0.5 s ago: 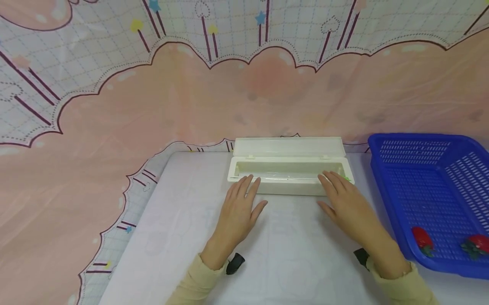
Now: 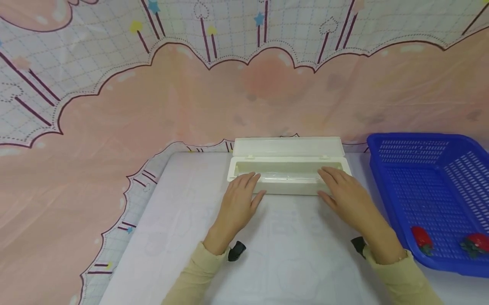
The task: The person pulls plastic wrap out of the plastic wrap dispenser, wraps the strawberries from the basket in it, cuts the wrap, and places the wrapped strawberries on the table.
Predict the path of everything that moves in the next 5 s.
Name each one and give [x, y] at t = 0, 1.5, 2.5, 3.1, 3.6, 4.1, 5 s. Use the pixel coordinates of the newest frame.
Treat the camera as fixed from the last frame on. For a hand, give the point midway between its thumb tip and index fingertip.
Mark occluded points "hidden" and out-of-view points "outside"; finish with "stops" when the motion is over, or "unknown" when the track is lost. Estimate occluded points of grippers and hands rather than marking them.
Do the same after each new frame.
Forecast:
left hand: [256, 183] [260, 173] [262, 174] [261, 175] [260, 170] [259, 168] [261, 172]
right hand: [313, 181] [309, 175] [310, 176] [309, 176] [305, 174] [310, 175] [318, 171]

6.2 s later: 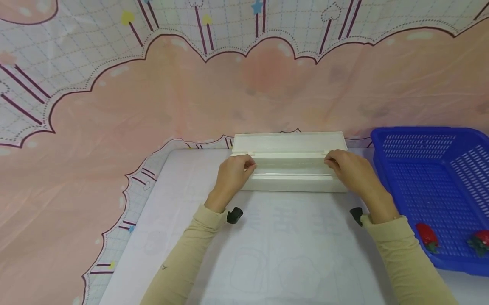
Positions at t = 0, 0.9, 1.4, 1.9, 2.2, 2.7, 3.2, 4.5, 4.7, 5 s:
left hand: [250, 166] [243, 161] [243, 159] [243, 157] [243, 157] [242, 159] [241, 160] [242, 154] stops
right hand: [321, 162] [324, 167] [327, 163] [330, 160] [330, 158] [330, 157] [332, 158] [330, 166] [332, 165] [332, 161]

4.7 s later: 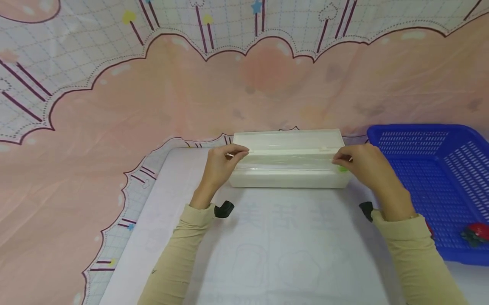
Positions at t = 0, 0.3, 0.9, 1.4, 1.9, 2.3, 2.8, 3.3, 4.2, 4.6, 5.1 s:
left hand: [242, 152] [240, 153] [245, 160] [245, 160] [244, 158] [244, 159] [245, 162] [246, 164] [240, 156] [240, 149] [239, 143]
right hand: [330, 162] [329, 158] [324, 166] [321, 165] [320, 155] [320, 150] [322, 153] [322, 157] [323, 149] [326, 145] [329, 141]

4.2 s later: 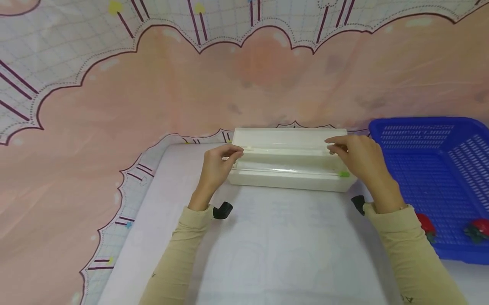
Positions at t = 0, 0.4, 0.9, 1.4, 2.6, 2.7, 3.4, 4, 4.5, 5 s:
clear plastic wrap: [287, 158] [287, 154] [287, 151] [290, 147] [292, 144] [292, 143] [291, 138] stops
left hand: [237, 153] [237, 146] [237, 140] [236, 135] [234, 126] [234, 125] [227, 118] [222, 116] [219, 117] [218, 118]
right hand: [323, 145] [326, 141] [329, 137] [335, 134] [344, 123] [345, 122] [348, 111] [352, 106] [359, 109] [360, 110]

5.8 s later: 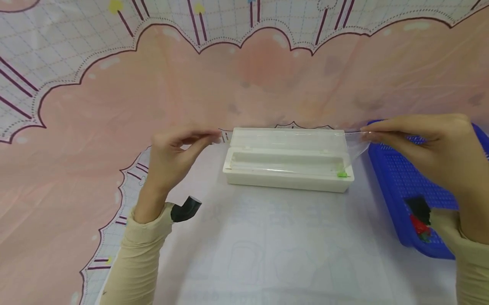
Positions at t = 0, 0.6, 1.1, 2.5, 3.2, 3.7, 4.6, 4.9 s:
clear plastic wrap: [290, 151] [289, 160] [286, 183] [284, 222] [284, 222] [285, 224] stops
left hand: [212, 138] [209, 153] [210, 186] [228, 241] [233, 244] [234, 249] stops
right hand: [365, 134] [369, 151] [349, 200] [329, 255] [320, 258] stops

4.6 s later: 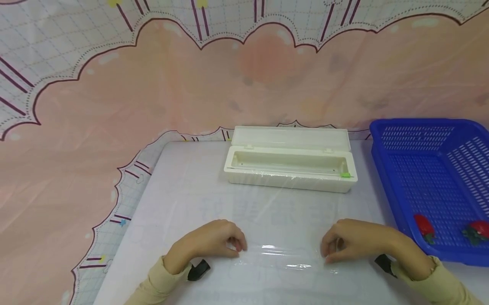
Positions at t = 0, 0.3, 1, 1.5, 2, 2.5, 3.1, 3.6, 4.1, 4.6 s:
left hand: [236, 253] [237, 252] [234, 243] [236, 236] [236, 240] [237, 245] stops
right hand: [320, 262] [321, 261] [320, 253] [322, 241] [339, 227] [370, 214] [394, 203] [407, 205] [410, 218] [408, 217]

